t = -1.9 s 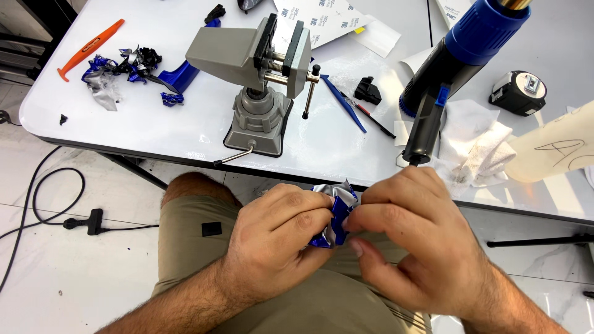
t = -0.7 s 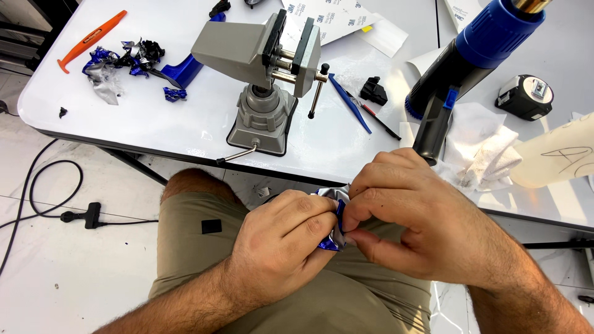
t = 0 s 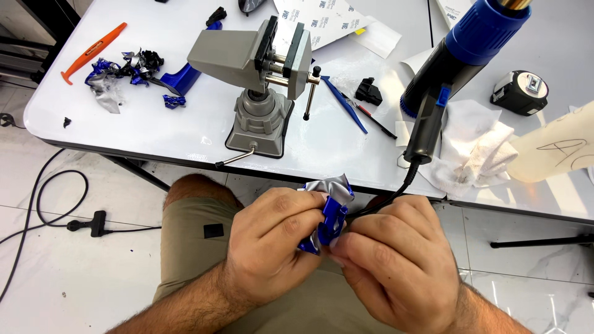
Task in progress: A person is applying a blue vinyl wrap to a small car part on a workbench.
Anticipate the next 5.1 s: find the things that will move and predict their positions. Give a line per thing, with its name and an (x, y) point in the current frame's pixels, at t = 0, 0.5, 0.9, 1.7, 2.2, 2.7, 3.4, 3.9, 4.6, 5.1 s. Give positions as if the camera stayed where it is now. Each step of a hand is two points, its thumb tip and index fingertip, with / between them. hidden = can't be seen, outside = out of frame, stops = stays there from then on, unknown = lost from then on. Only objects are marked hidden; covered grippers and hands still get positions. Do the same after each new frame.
small car part wrapped in blue vinyl: (329, 215) (327, 236) (321, 236) (319, 240) (310, 236) (307, 206) (338, 191) (346, 169) (337, 174) (333, 172)
left hand: (324, 222)/(325, 217) (339, 247)/(332, 232) (332, 241)/(327, 232) (331, 276)/(314, 240) (310, 277)/(303, 244) (302, 246)/(307, 152) (326, 208)/(323, 196) (316, 181)/(318, 174) (318, 165)/(319, 170) (304, 139)/(305, 100)
right hand: (339, 249)/(337, 243) (348, 251)/(333, 227) (340, 227)/(337, 236) (346, 263)/(341, 226) (386, 203)/(385, 169) (313, 230)/(305, 195) (354, 205)/(328, 165) (354, 182)/(344, 145) (336, 184)/(337, 152) (346, 182)/(342, 154)

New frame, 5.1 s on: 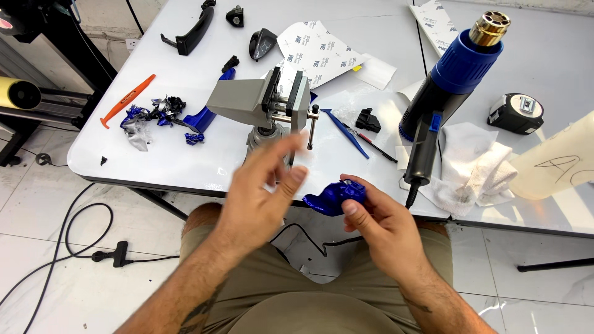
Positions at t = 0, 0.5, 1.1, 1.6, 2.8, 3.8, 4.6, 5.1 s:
small car part wrapped in blue vinyl: (335, 197) (392, 166) outside outside (490, 108) (435, 147) (414, 179) (421, 182)
left hand: (303, 169)/(306, 135) (357, 184)/(357, 184) outside outside (468, 85)/(458, 90) (439, 147)/(416, 135) (407, 176)/(390, 163) (421, 158)/(390, 154)
right hand: (347, 205)/(343, 180) (393, 188)/(388, 141) outside outside (503, 129)/(470, 79) (459, 165)/(418, 153) (435, 195)/(402, 183) (431, 196)/(403, 182)

